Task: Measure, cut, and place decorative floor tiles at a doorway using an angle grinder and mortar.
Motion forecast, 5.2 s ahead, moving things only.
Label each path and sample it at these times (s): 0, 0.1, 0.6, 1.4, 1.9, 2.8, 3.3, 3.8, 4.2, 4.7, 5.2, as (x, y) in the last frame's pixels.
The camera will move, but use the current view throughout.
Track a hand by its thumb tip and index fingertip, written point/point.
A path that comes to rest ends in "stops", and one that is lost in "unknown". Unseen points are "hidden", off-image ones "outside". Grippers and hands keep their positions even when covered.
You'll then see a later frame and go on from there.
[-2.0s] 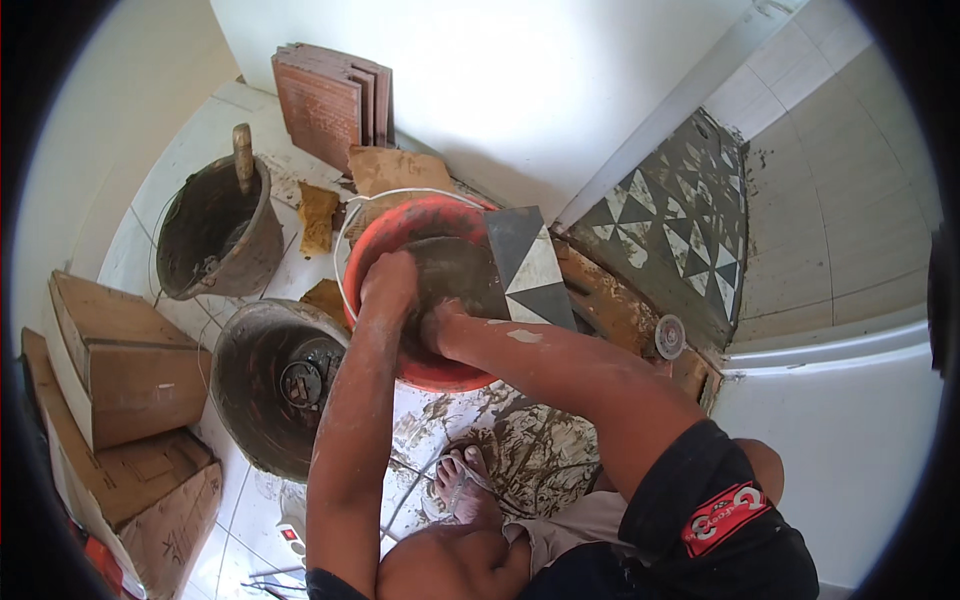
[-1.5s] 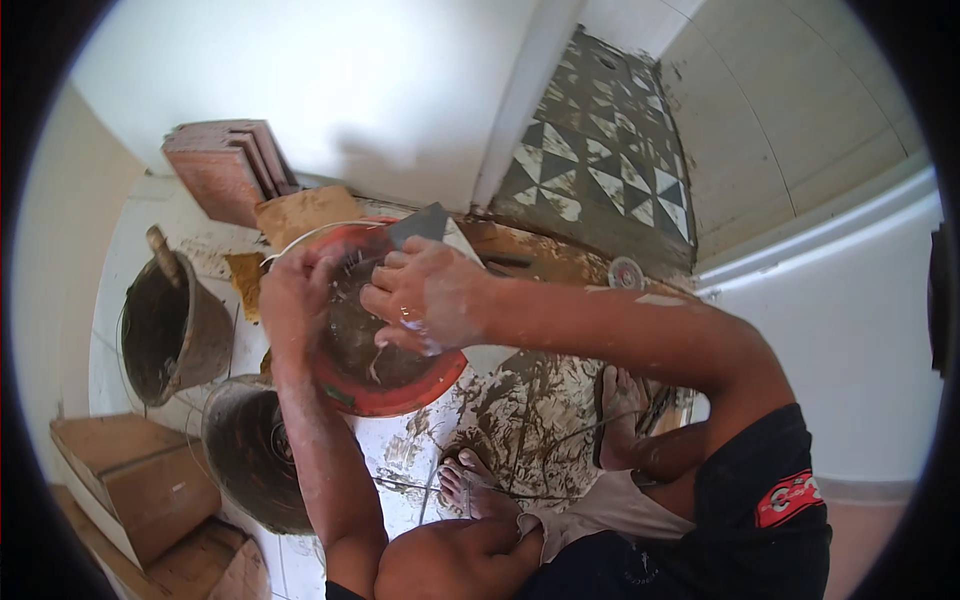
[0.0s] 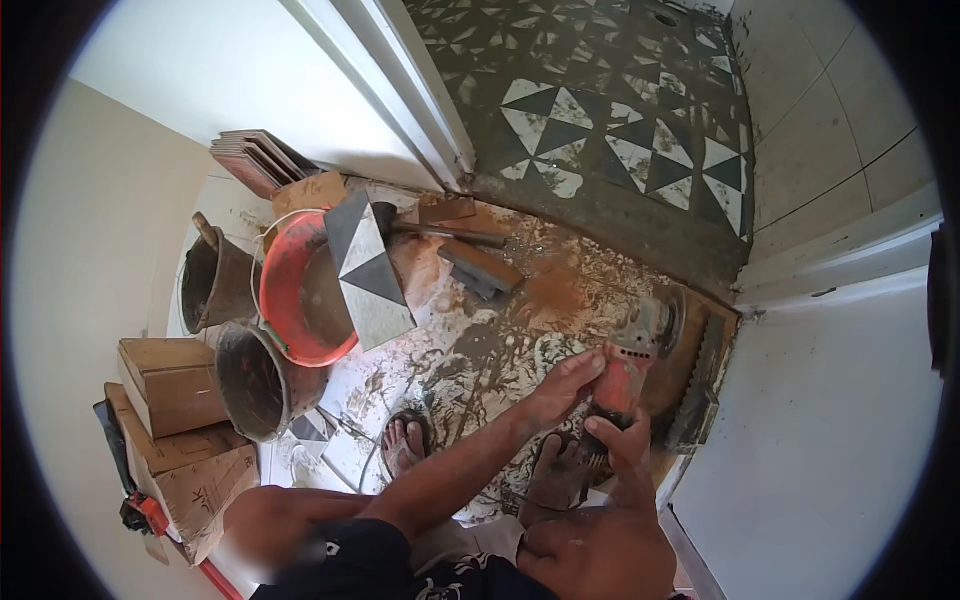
red angle grinder: (624, 372) (614, 368) (652, 353) (635, 362) (629, 370) (640, 378) (632, 377) (629, 371) (630, 371) (633, 364) (619, 360)
left hand: (601, 358)/(621, 354) (598, 358)/(618, 350) (613, 359)/(627, 344) (613, 374)/(617, 377) (629, 395)/(627, 391) (649, 413)/(642, 414) (638, 402)/(634, 401) (631, 396)/(629, 396) (621, 393)/(617, 388) (611, 365)/(618, 366) (612, 364)/(612, 367)
right hand: (590, 419)/(604, 393) (600, 402)/(612, 372) (626, 386)/(638, 353) (648, 372)/(623, 349) (657, 374)/(629, 357) (666, 383)/(643, 363) (661, 374)/(629, 357) (653, 369)/(624, 359) (645, 372)/(625, 360) (632, 376)/(629, 358) (626, 364)/(620, 362)

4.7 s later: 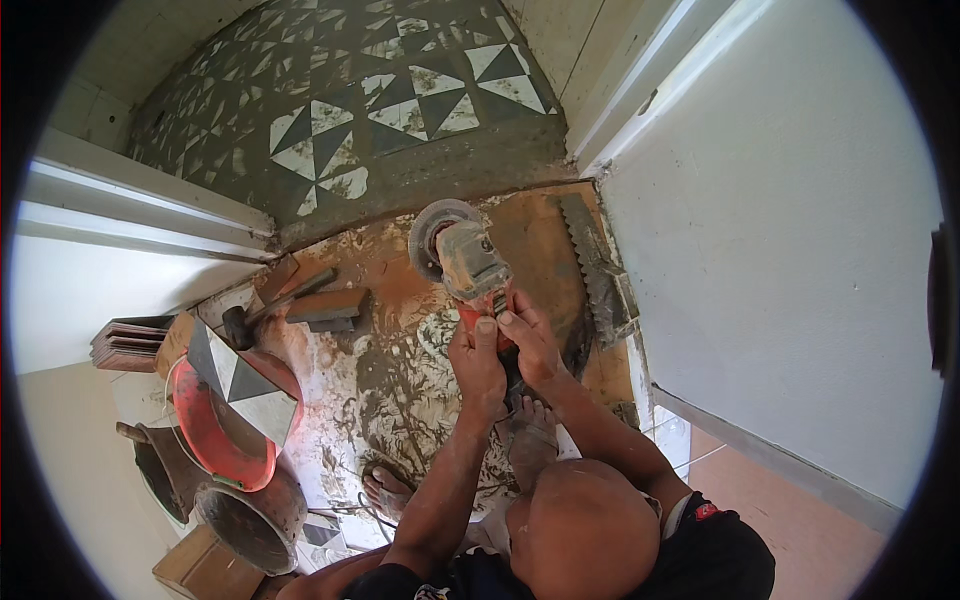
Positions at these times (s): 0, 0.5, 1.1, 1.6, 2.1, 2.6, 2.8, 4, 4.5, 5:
red angle grinder: (485, 307) (478, 308) (482, 304) (513, 284) (512, 280) (404, 319) (399, 319) (406, 385) stops
left hand: (479, 317)/(493, 309) (480, 314)/(491, 313) (473, 309)/(493, 310) (514, 353)/(495, 324) (315, 482)/(295, 463) (231, 383)/(241, 381) (243, 371)/(248, 382) (237, 379)/(242, 382) stops
right hand: (503, 313)/(491, 298) (493, 305)/(489, 306) (503, 299)/(489, 294) (503, 305)/(506, 294) (509, 293)/(503, 271) (405, 330)/(394, 288) (387, 324)/(382, 295) (410, 414)/(400, 376) stops

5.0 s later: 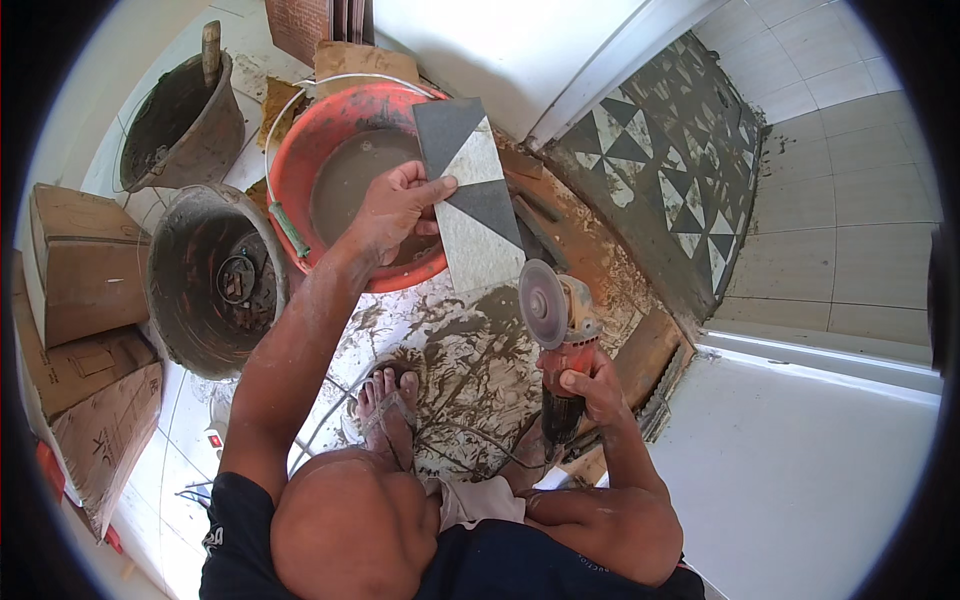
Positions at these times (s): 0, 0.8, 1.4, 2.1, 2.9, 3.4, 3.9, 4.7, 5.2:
red angle grinder: (567, 357) (566, 354) (565, 351) (569, 355) (567, 343) (566, 339) (565, 332) (567, 325) (566, 321)
right hand: (566, 376)/(557, 341) (566, 369)/(554, 341) (567, 369)/(556, 338) (573, 372)/(556, 347) (567, 360)/(558, 332) (565, 355)/(557, 327) (564, 350)/(555, 321) (565, 341)/(559, 314) (564, 336)/(559, 308)

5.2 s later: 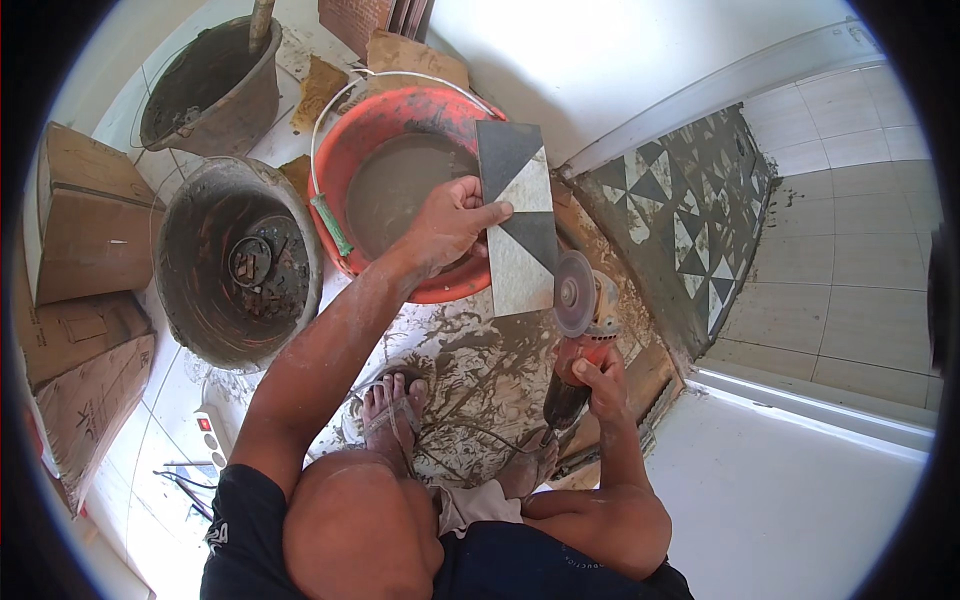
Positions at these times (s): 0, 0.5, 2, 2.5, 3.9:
red angle grinder: (581, 348) (582, 345) (578, 379) (584, 357) (583, 334)
right hand: (580, 363)/(574, 335) (582, 361)/(574, 332) (574, 393)/(573, 367) (580, 372)/(576, 344) (581, 347)/(578, 323)

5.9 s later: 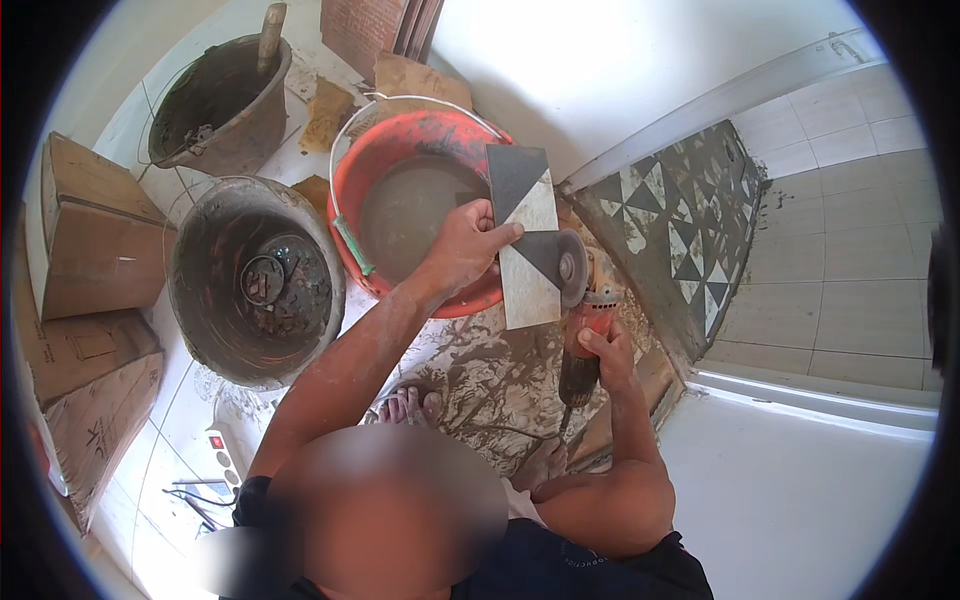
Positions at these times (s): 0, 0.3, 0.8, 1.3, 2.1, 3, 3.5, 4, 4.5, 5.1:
red angle grinder: (590, 321) (592, 315) (592, 306) (592, 298) (594, 283) (610, 344) (596, 374) (592, 366) (594, 359) (593, 349)
right hand: (585, 332)/(582, 310) (585, 328)/(582, 308) (584, 321)/(582, 298) (585, 310)/(582, 290) (588, 294)/(584, 276) (610, 355)/(600, 335) (594, 387)/(587, 365) (589, 382)/(584, 358) (592, 372)/(586, 348) (590, 362)/(584, 339)

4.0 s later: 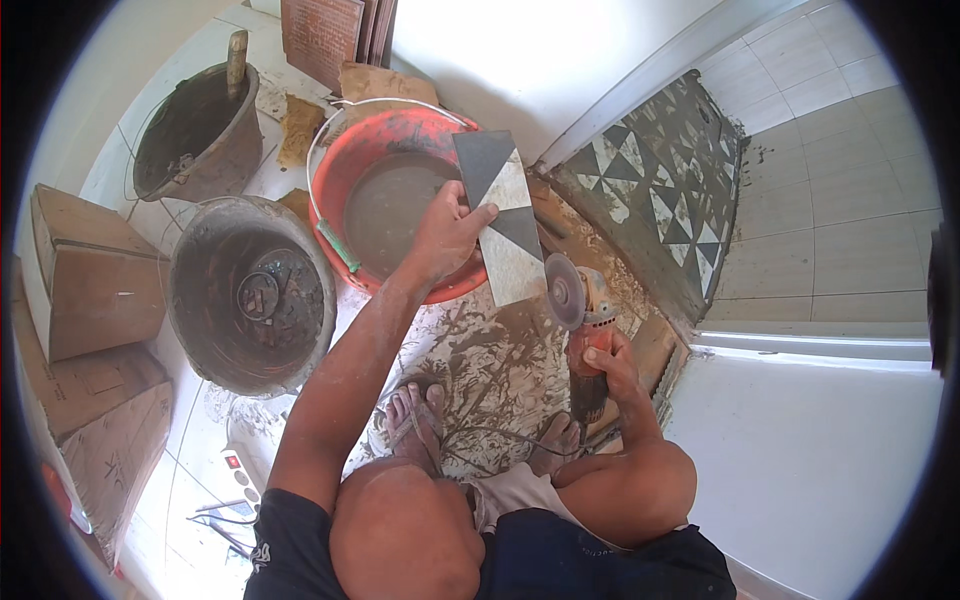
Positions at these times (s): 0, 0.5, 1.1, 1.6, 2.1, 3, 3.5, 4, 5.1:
red angle grinder: (590, 337) (590, 329) (588, 320) (587, 315) (586, 306) (579, 295) (580, 288) (580, 278) (581, 262)
right hand: (588, 353)/(581, 331) (590, 342)/(581, 321) (586, 333)/(578, 312) (586, 326)/(576, 307) (584, 319)/(576, 301) (579, 305)/(572, 287) (579, 298)/(573, 283) (578, 290)/(572, 274) (580, 271)/(574, 256)

